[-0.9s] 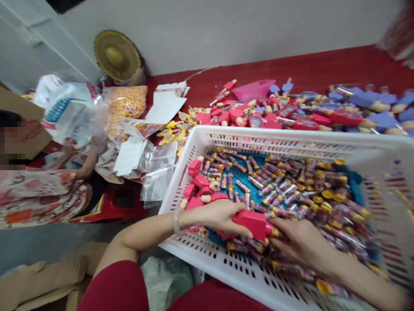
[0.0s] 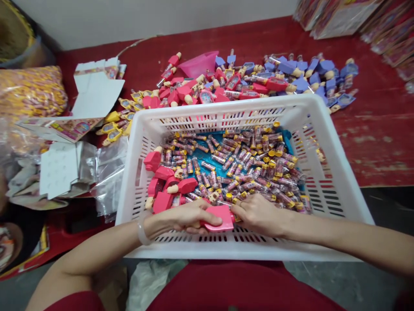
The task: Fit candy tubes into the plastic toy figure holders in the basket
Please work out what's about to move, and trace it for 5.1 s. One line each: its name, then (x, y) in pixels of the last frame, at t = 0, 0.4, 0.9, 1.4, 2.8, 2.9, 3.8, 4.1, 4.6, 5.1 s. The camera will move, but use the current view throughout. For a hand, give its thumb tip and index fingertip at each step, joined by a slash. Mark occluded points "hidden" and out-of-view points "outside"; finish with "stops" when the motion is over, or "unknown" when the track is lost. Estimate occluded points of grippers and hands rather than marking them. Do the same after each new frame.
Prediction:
red toy figure holder: hidden hidden hidden hidden (221, 191) (221, 193) (225, 201) (226, 196) (225, 200) (221, 202)
yellow-capped candy tube: hidden hidden hidden hidden (241, 188) (240, 191) (241, 192) (241, 192) (242, 200) (238, 205)
left hand: (222, 224)/(211, 229) (223, 224)/(210, 230) (219, 225)/(218, 215) (213, 210)/(224, 204) (224, 202)/(219, 190) (225, 206)/(214, 200) (225, 212)/(221, 200) (215, 198)/(222, 188) (223, 207)/(223, 200) (215, 206)/(220, 197)
right hand: (237, 213)/(238, 215) (233, 219)/(237, 215) (235, 231)/(243, 230) (234, 234)/(244, 231) (238, 190)/(238, 187) (237, 192)/(238, 188) (244, 199)/(243, 197) (244, 192)/(244, 192) (243, 203)/(243, 202) (235, 216)/(241, 215)

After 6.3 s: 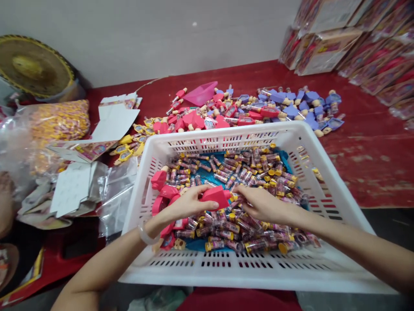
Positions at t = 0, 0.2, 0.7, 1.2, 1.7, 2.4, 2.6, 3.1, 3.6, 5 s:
red toy figure holder: (215, 198) (216, 204) (220, 221) (219, 209) (219, 161) hidden hidden hidden hidden hidden
red toy figure holder: hidden hidden hidden hidden hidden (218, 197) (227, 221) (218, 206) (220, 218) (217, 185)
yellow-capped candy tube: (237, 197) (237, 202) (240, 222) (236, 208) (237, 172) hidden hidden hidden hidden hidden
yellow-capped candy tube: hidden hidden hidden hidden hidden hidden (239, 195) (241, 207) (243, 220) (236, 190)
left hand: (222, 207)/(219, 197) (221, 210)/(219, 201) (227, 227)/(228, 221) (221, 221)/(223, 209) (195, 175)/(194, 157) (208, 200)/(212, 193) (216, 222)/(218, 211) (221, 218)/(218, 206) (223, 229)/(219, 218) (206, 191)/(209, 171)
right hand: (244, 203)/(235, 197) (235, 207)/(234, 201) (237, 226)/(239, 220) (233, 215)/(237, 213) (225, 178)/(233, 179) (234, 197)/(229, 190) (238, 201)/(233, 192) (236, 214)/(233, 204) (239, 224)/(237, 220) (229, 188)/(234, 195)

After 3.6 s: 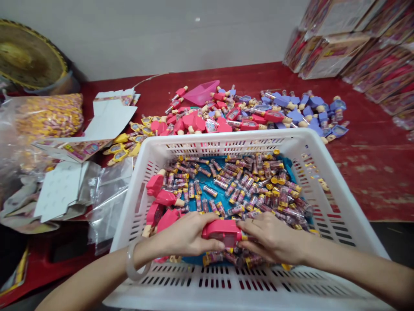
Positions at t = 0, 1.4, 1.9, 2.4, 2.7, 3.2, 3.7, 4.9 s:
red toy figure holder: (221, 232) (219, 195) hidden hidden hidden hidden hidden hidden
red toy figure holder: hidden hidden hidden hidden (218, 208) (229, 192) (220, 188) (224, 251)
yellow-capped candy tube: (246, 235) (240, 202) hidden hidden hidden hidden hidden hidden
yellow-capped candy tube: hidden hidden hidden (239, 199) (242, 200) (247, 202) (247, 193) (244, 246)
left hand: (225, 247)/(220, 232) (206, 200)/(210, 179) (174, 193)/(173, 179) unknown
right hand: (242, 241)/(239, 235) (232, 200)/(236, 206) (202, 166)/(203, 165) (239, 201)/(237, 195) (238, 204)/(234, 197) (241, 209)/(236, 205) (242, 200)/(237, 192) (248, 256)/(241, 246)

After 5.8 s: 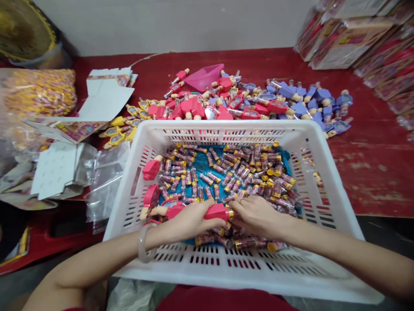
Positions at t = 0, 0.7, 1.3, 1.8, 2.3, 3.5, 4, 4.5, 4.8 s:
red toy figure holder: (216, 213) (219, 225) (214, 149) hidden hidden hidden hidden hidden hidden
red toy figure holder: (175, 210) (175, 210) (175, 210) (179, 206) (213, 197) (213, 233) (214, 231) (216, 215) (218, 220)
yellow-capped candy tube: (232, 213) (236, 221) (235, 154) hidden hidden hidden hidden hidden hidden
yellow-capped candy tube: hidden hidden hidden hidden (238, 191) (234, 233) (236, 234) (238, 215) (235, 219)
left hand: (226, 225)/(216, 215) (232, 231)/(220, 228) (198, 187)/(197, 167) (177, 217)/(177, 200) (221, 208)/(215, 199) (221, 232)/(214, 234) (222, 233)/(216, 234) (219, 226)/(216, 212) (216, 231)/(220, 221)
right hand: (234, 218)/(233, 214) (241, 226)/(237, 222) (228, 165)/(231, 161) (191, 201)/(198, 200) (235, 195)/(231, 184) (232, 239)/(228, 224) (233, 239)/(232, 228) (230, 225)/(233, 225) (235, 223)/(237, 221)

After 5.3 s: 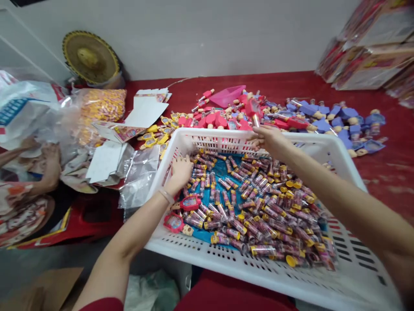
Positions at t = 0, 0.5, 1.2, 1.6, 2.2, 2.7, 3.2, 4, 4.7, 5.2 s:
red toy figure holder: hidden hidden (230, 179) (245, 201) (241, 205) (242, 219) (236, 209) hidden hidden hidden
red toy figure holder: hidden hidden hidden hidden hidden hidden hidden (194, 203) (239, 205) (238, 217)
yellow-capped candy tube: hidden hidden (256, 190) (261, 208) (260, 209) (255, 210) (250, 212) hidden hidden hidden
yellow-capped candy tube: hidden hidden hidden hidden hidden hidden hidden hidden (257, 207) (254, 223)
left hand: (193, 163)/(190, 153) (198, 159)/(197, 149) (225, 175)/(216, 175) (238, 203)/(232, 202) (237, 213)/(229, 211) (244, 223)/(236, 229) (233, 219)/(232, 214) (194, 208)/(194, 200) (247, 216)/(237, 206) (249, 218)/(245, 222)
right hand: (248, 137)/(246, 139) (224, 169)/(228, 167) (254, 194)/(247, 188) (258, 209)/(257, 208) (258, 206)/(259, 206) (260, 220)/(258, 219) (252, 215)/(252, 214) (257, 183)/(258, 179) (254, 209)/(255, 206) (258, 214)/(256, 215)

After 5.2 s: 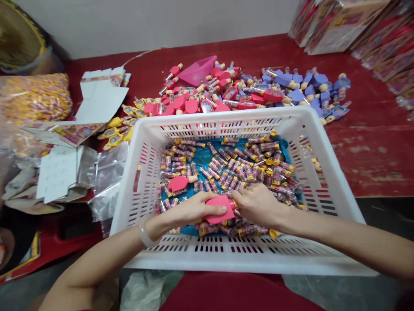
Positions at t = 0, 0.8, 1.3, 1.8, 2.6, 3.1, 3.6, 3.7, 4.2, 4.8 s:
red toy figure holder: (220, 209) (222, 208) (221, 203) (222, 200) (219, 162) (201, 141) (203, 122) (203, 117) (205, 91) (205, 91)
red toy figure holder: (179, 183) (179, 183) (179, 183) (179, 183) (190, 187) (186, 204) (188, 183) (191, 175) (215, 191) (214, 208)
yellow-capped candy tube: (237, 210) (236, 205) (236, 202) (238, 201) (227, 165) (219, 141) (219, 125) (219, 122) (219, 101) (219, 101)
yellow-capped candy tube: hidden hidden hidden hidden hidden hidden hidden (209, 151) (237, 188) (238, 210)
left hand: (229, 212)/(227, 213) (227, 205)/(225, 210) (227, 213)/(221, 206) (215, 205)/(216, 184) (197, 172)/(184, 178) (187, 199)/(184, 195) (188, 178)/(183, 180) (190, 174)/(184, 176) (207, 202)/(210, 192) (218, 219)/(209, 212)
right hand: (239, 201)/(238, 201) (236, 203)/(236, 202) (236, 205)/(236, 202) (236, 205)/(241, 203) (215, 168)/(227, 166) (217, 147)/(216, 135) (200, 150)/(203, 151) (208, 155)/(211, 154) (233, 193)/(229, 186) (234, 215)/(229, 205)

